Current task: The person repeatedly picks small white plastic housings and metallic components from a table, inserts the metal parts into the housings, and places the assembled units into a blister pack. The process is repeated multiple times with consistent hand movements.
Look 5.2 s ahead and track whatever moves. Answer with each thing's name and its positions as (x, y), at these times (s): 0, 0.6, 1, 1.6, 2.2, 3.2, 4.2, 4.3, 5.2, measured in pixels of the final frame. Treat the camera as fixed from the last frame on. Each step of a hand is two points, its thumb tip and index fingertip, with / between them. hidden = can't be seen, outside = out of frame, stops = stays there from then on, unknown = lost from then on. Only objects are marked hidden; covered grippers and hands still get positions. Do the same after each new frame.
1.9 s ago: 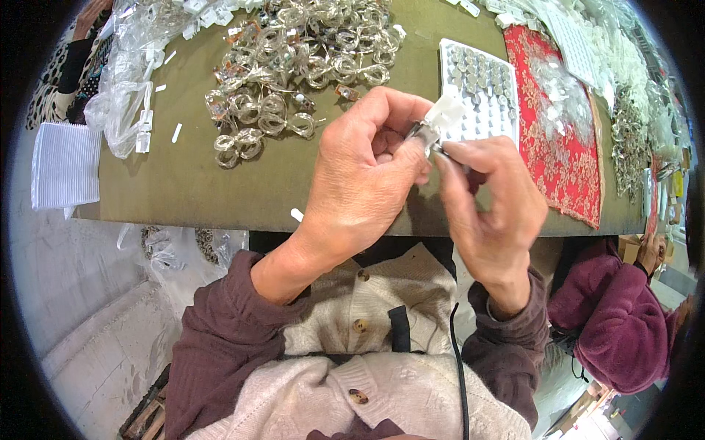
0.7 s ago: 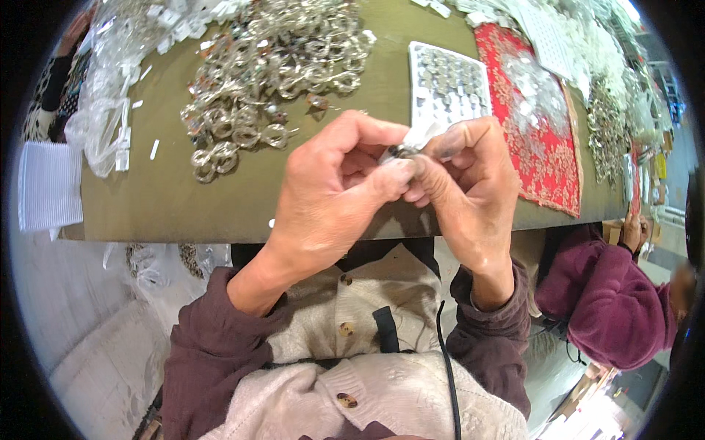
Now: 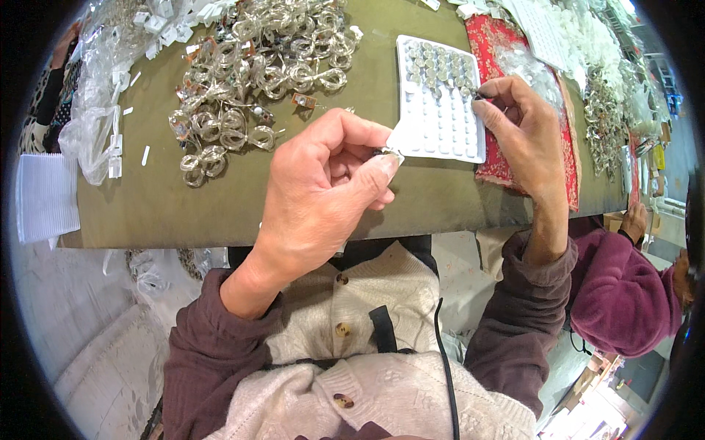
white plastic housing with LED string: (399, 142) (398, 128) (401, 125) (404, 135) (382, 143) (374, 167) (393, 164) (393, 165) (392, 172)
silver button cell battery: (477, 96) (433, 149) (401, 142) (399, 154) hidden hidden hidden hidden hidden
small clear plastic tab: hidden hidden hidden hidden hidden hidden (538, 140) (538, 140) (405, 166)
left hand: (394, 162)/(386, 144) (388, 158)/(383, 126) (394, 158)/(386, 130) (395, 167)/(390, 137) (380, 146)/(377, 120) (344, 137)/(367, 129) (379, 146)/(386, 138) (380, 146)/(387, 138) (378, 153)/(389, 146)
right hand: (482, 107)/(486, 99) (437, 153)/(446, 144) (412, 158)/(418, 141) (406, 146)/(415, 107) (396, 174)/(400, 155) (451, 196)/(469, 178) (545, 145)/(547, 135) (545, 144)/(547, 133) (409, 178)/(414, 169)

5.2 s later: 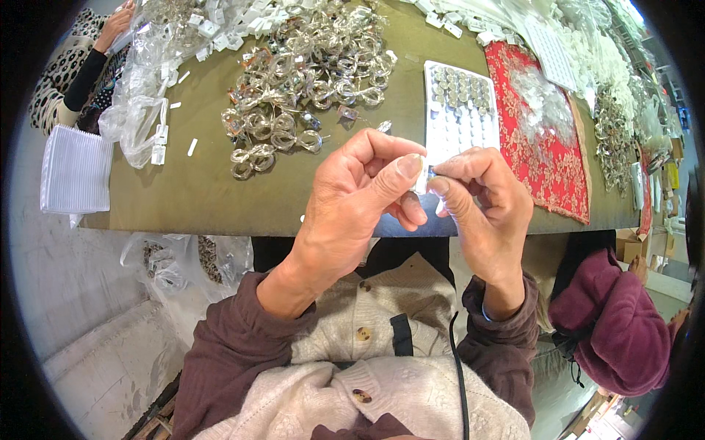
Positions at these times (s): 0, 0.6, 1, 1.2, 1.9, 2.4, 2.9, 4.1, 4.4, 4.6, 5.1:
white plastic housing with LED string: (422, 176) (420, 183) (366, 195) (326, 191) (224, 171) hidden hidden (179, 125) stops
white hinged plastic housing: hidden hidden hidden hidden hidden hidden hidden (345, 196) (328, 192) (337, 158) (354, 146)
coiled LED wire with circuit board: (382, 128) (382, 128) (382, 128) (382, 128) (372, 129) (365, 131) (355, 129) (398, 189) (402, 200) (397, 211) (385, 211)
small clear plastic tab: (432, 173) (433, 175) (378, 187) (345, 183) hidden hidden hidden hidden hidden hidden hidden
left hand: (412, 157)/(419, 154) (417, 161)/(419, 158) (359, 173)/(365, 163) (302, 183)/(322, 174) (218, 158)/(228, 151) (193, 99)/(191, 91) outside (321, 226)/(333, 197) (306, 213)/(310, 186) (327, 180)/(327, 156) (348, 175)/(336, 141)
right hand: (435, 182)/(440, 175) (440, 182)/(436, 175) (377, 185)/(380, 181) (360, 188)/(357, 181) (352, 163)/(338, 143) (367, 121)/(368, 104) (356, 88)/(356, 92) (416, 154)/(425, 142) (416, 169)/(422, 159) (402, 171)/(401, 163) (383, 163)/(383, 157)

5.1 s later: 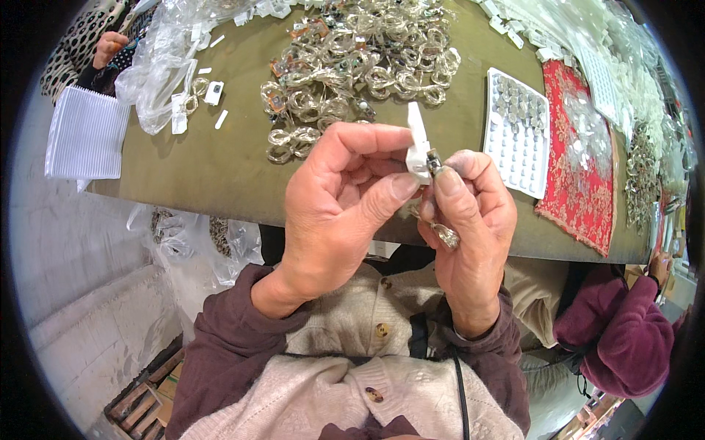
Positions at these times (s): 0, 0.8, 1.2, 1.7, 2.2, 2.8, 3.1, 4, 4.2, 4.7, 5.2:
white hinged plastic housing: (418, 148) (413, 144) (416, 147) (400, 144) (409, 144) (423, 155) (421, 155) (422, 155) (402, 152) (395, 133) (382, 128)
coiled LED wire with circuit board: (436, 222) (413, 225) (426, 228) (412, 175) (416, 172) (425, 222) (429, 229) (402, 227) (384, 229) (402, 227) (402, 167)
left hand: (406, 180)/(396, 139) (404, 161)/(404, 145) (403, 172)/(399, 150) (397, 166)/(392, 145) (404, 163)/(399, 144) (410, 184)/(405, 150) (407, 185)/(405, 150) (404, 181)/(407, 152) (401, 178)/(394, 155) (392, 151)/(388, 134) (382, 144)/(367, 136)
right hand: (448, 174)/(443, 165) (407, 195)/(429, 179) (416, 190)/(432, 178) (412, 188)/(421, 170) (417, 184)/(427, 168) (440, 179)/(444, 171) (438, 181)/(439, 175) (433, 184)/(427, 179) (422, 187)/(415, 173) (395, 191)/(424, 154) (405, 182)/(413, 174)

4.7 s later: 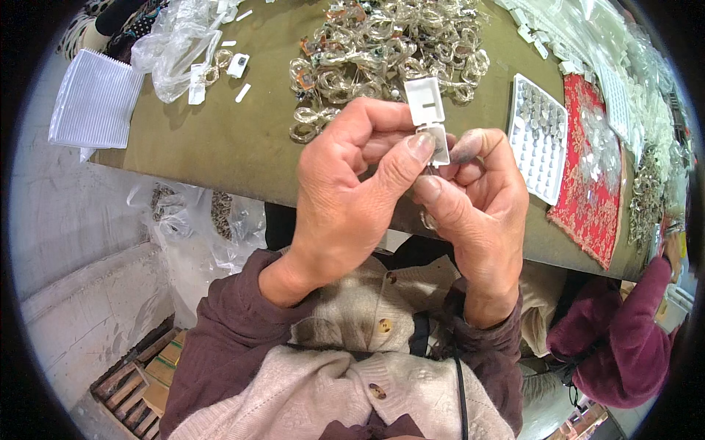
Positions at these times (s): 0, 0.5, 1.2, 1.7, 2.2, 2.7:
white hinged plastic housing: (430, 123) (417, 116) (420, 115) (435, 147) (497, 154) (498, 160)
coiled LED wire with circuit board: (427, 218) (431, 158) (425, 199) (447, 163) (490, 157) (484, 162)
left hand: (427, 140)/(422, 124) (417, 133)/(399, 123) (410, 127)/(407, 111) (439, 155)/(441, 144) (500, 164)/(493, 151) (488, 173)/(493, 150)
right hand: (425, 180)/(454, 148) (431, 173)/(440, 166) (435, 170)/(450, 155) (513, 195)/(527, 176) (566, 150)/(568, 136) (564, 149)/(566, 139)

